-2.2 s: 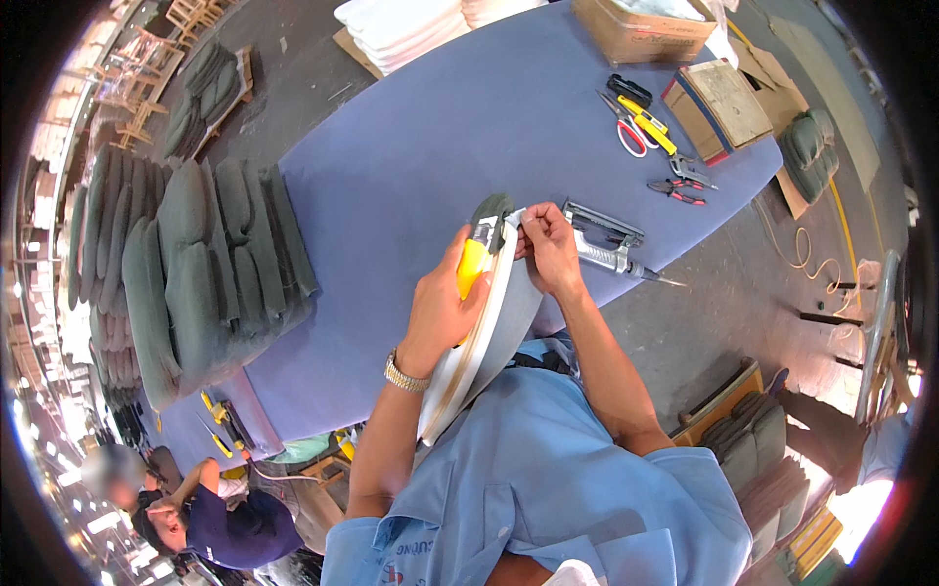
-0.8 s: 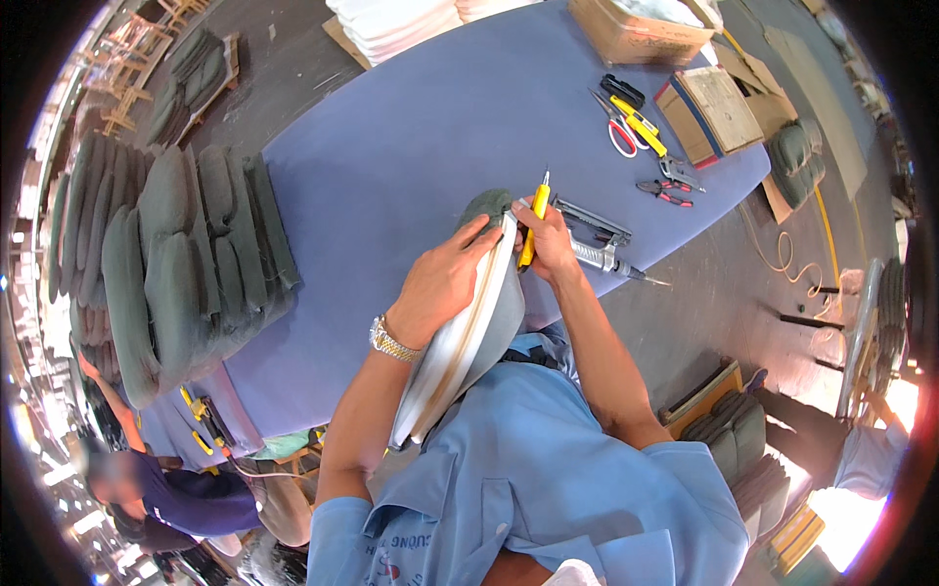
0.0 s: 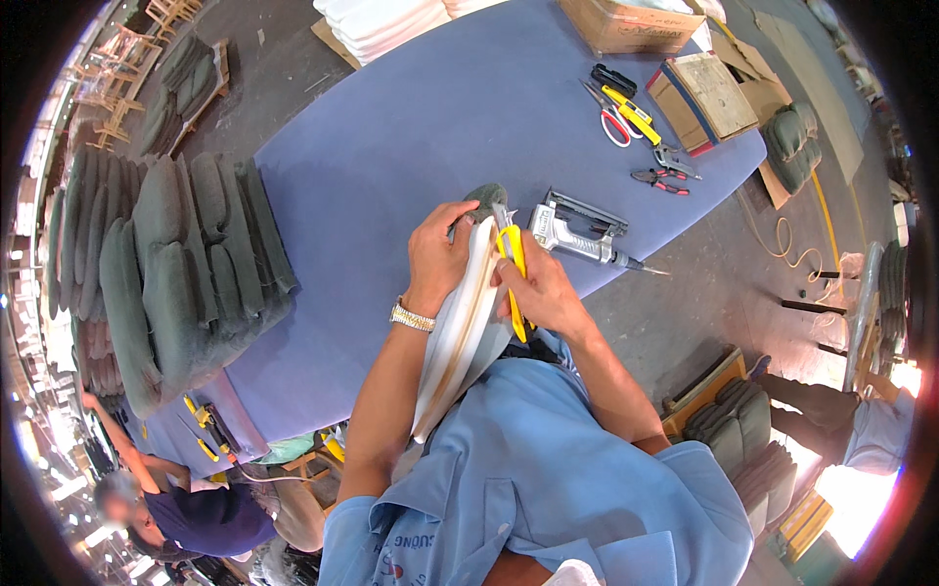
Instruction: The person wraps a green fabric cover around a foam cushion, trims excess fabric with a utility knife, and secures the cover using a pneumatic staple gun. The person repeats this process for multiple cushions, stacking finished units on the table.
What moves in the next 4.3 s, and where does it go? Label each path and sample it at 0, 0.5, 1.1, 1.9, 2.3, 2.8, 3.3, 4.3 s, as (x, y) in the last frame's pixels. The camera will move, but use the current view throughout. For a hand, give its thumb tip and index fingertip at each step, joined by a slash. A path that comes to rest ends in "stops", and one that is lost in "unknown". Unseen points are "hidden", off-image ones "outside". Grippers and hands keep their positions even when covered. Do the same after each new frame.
yellow utility knife: (512, 271) (509, 277) (492, 263) stops
right hand: (502, 260)/(506, 259) (498, 256)/(497, 257) (484, 246)/(484, 249) (483, 240)/(488, 246) (483, 238)/(489, 242) (482, 241)/(485, 247) (481, 248)/(483, 253) (484, 238)/(481, 244)

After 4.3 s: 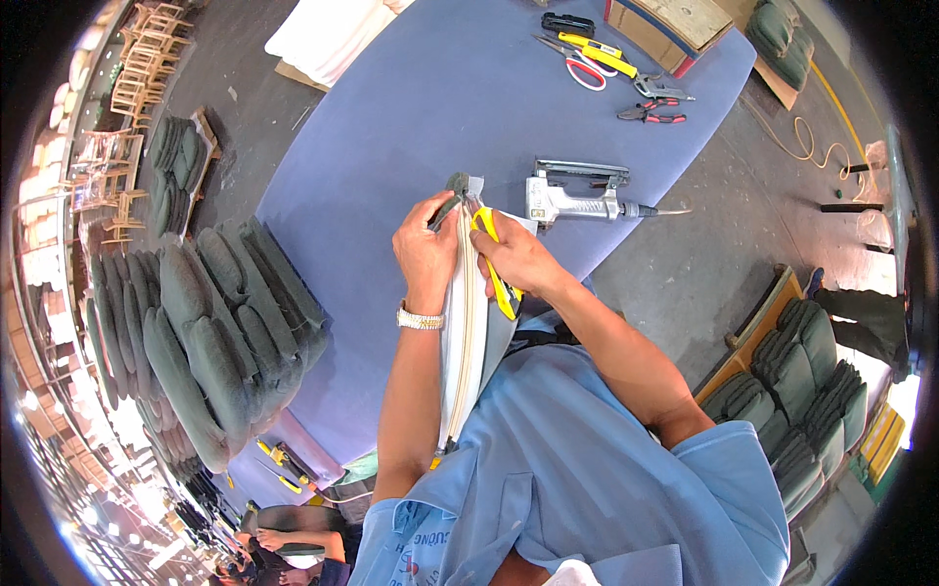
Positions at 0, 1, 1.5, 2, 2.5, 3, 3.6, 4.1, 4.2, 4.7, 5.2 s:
foam cushion with green fabric cover: (468, 312) (471, 311) (474, 310) (474, 309) (474, 307) (474, 304) (492, 295) (496, 266) (469, 256) (377, 309) (422, 265)
yellow utility knife: (491, 256) (490, 256) (492, 257) (494, 258) (492, 259) (540, 247) (574, 141) stops
left hand: (453, 210)/(448, 194) (446, 203)/(443, 206) (453, 213)/(451, 202) (453, 212)/(452, 201) (445, 205)/(443, 207) (473, 231)/(433, 192) (494, 258)/(437, 220) (443, 189)/(433, 162) (395, 176)/(382, 144) (314, 331)/(317, 316) (398, 348)/(411, 343)
right hand: (473, 234)/(475, 238) (473, 235)/(478, 239) (474, 236)/(477, 241) (474, 238)/(480, 245) (475, 239)/(481, 243) (519, 228)/(520, 228) (523, 168)/(519, 155) (482, 166)/(464, 172) (460, 143)/(441, 148) (351, 308)/(324, 304) (399, 331)/(408, 318)

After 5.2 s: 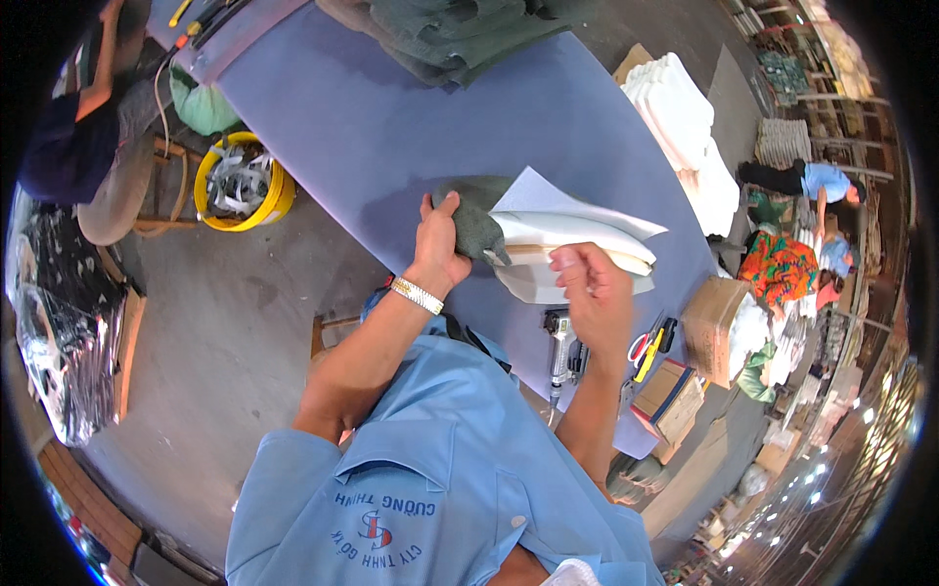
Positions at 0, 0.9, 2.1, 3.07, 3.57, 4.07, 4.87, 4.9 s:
foam cushion with green fabric cover: (550, 237) (566, 215) (561, 212) (550, 227) (564, 227) (570, 248) (574, 256) (573, 255)
silver pneumatic staple gun: (563, 346) (563, 346) (563, 346) (563, 346) (562, 327) (570, 343) (541, 356) (539, 355)
left hand: (455, 194)/(431, 193) (482, 313)/(465, 282) (485, 303)/(469, 268) (496, 298)/(467, 270) (509, 295)/(484, 266) (509, 318)/(486, 279) (494, 337)/(484, 280) (493, 336)/(483, 279)
right hand: (558, 255)/(556, 255) (499, 274)/(514, 284) (504, 290)/(513, 290) (576, 326)/(590, 309) (558, 336)/(575, 317) (554, 375)/(558, 354) (533, 375)/(537, 347) (531, 373)/(535, 346)

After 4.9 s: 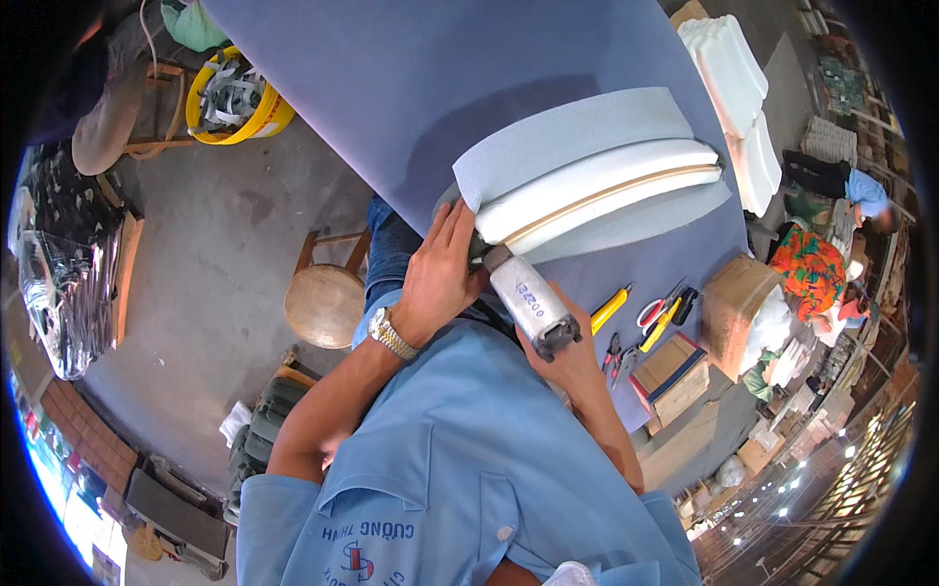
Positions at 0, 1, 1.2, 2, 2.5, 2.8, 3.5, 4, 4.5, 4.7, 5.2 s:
foam cushion with green fabric cover: (591, 188) (588, 162) (584, 154) (514, 62) stops
silver pneumatic staple gun: (528, 302) (528, 293) (541, 299) (684, 353) (587, 259) (572, 246) (579, 254) (603, 283) (598, 300) (601, 287) (574, 278)
left hand: (477, 269)/(470, 198) (469, 250)/(471, 195) (464, 237)/(466, 182) (620, 302)/(634, 254) (525, 235)/(532, 213) (508, 220)/(517, 197) (521, 239)/(528, 217) (531, 258)/(532, 243) (525, 270)/(533, 253) (523, 277)/(531, 257) (489, 271)/(503, 247)
right hand: (515, 323)/(524, 289) (504, 321)/(517, 280) (510, 320)/(524, 289) (664, 359)/(686, 312) (636, 360)/(635, 348) (653, 407)/(650, 405) (656, 368)/(658, 363) (680, 336)/(682, 329) (666, 334)/(667, 325) (687, 382)/(688, 376) (659, 325)/(671, 318)

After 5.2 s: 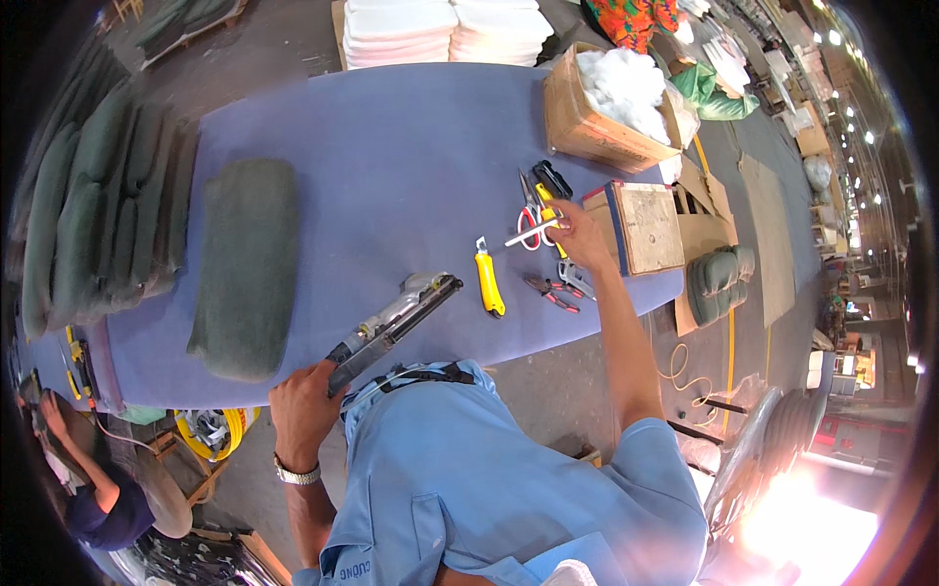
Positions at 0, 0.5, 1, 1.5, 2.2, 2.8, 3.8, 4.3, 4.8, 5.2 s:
silver pneumatic staple gun: (396, 325) (393, 324) (393, 325) (397, 324) (400, 329) (379, 314) (387, 293) (377, 260) (369, 265) (401, 195)
silver strip of staples: (531, 231) (490, 208) (487, 200) hidden hidden (507, 201) stops
silver strip of staples: hidden hidden hidden (483, 235) (504, 214) (442, 272) hidden hidden hidden hidden
left hand: (344, 391)/(330, 373) (340, 388)/(329, 371) (342, 387)/(329, 375) (344, 390)/(333, 370) (351, 396)/(341, 372) (329, 373)/(320, 341) (338, 351)/(330, 318) (339, 324)/(318, 293) (359, 306)/(310, 254) (249, 313)/(212, 308)
right hand: (548, 228)/(550, 209) (490, 224)/(502, 226) (503, 192)/(504, 198) (519, 201)/(519, 186) (530, 212)/(531, 202) (467, 263)/(459, 254) (417, 275)/(392, 290) (398, 258)/(384, 262) (406, 260)/(400, 248) (426, 192)/(429, 168)

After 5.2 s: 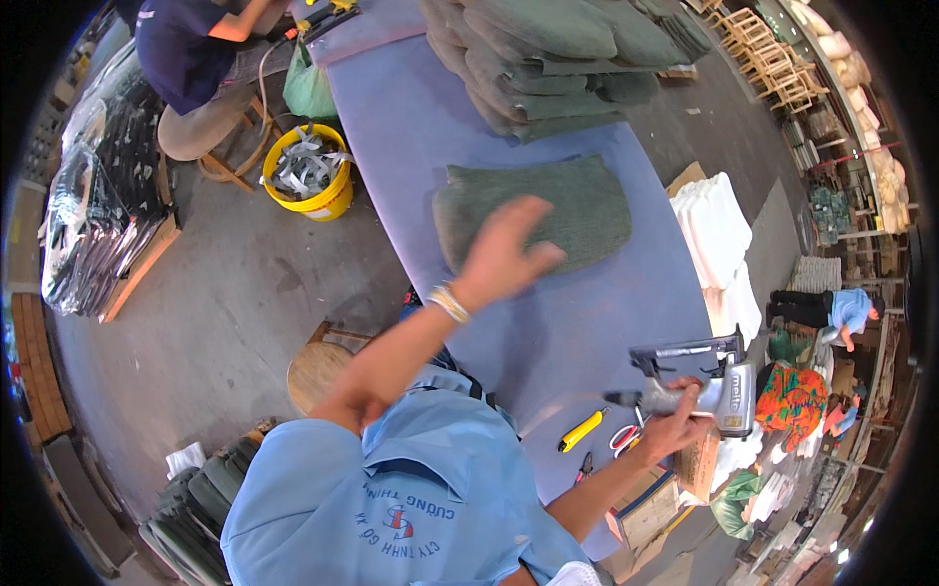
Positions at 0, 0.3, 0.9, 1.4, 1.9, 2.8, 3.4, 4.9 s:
foam cushion with green fabric cover: (536, 214) (531, 219) (578, 269) (585, 310) (582, 290) (564, 260) (557, 271) (583, 300)
silver pneumatic staple gun: (701, 384) (639, 372) (526, 399) (526, 399) (526, 399) (526, 399) (537, 360) (577, 379)
left hand: (549, 259)/(537, 211) (459, 199)/(447, 203) (502, 342)/(509, 300) (491, 362)/(507, 323) (491, 348)/(505, 309) (481, 301)/(464, 285) (486, 307)/(465, 285) (513, 336)/(501, 299)
right hand: (688, 386)/(694, 377) (627, 377)/(651, 360) (626, 361)/(632, 351) (513, 350)/(537, 358) (523, 328)/(528, 342) (498, 314)/(498, 319) (539, 379)/(555, 370) (549, 399)/(560, 383)

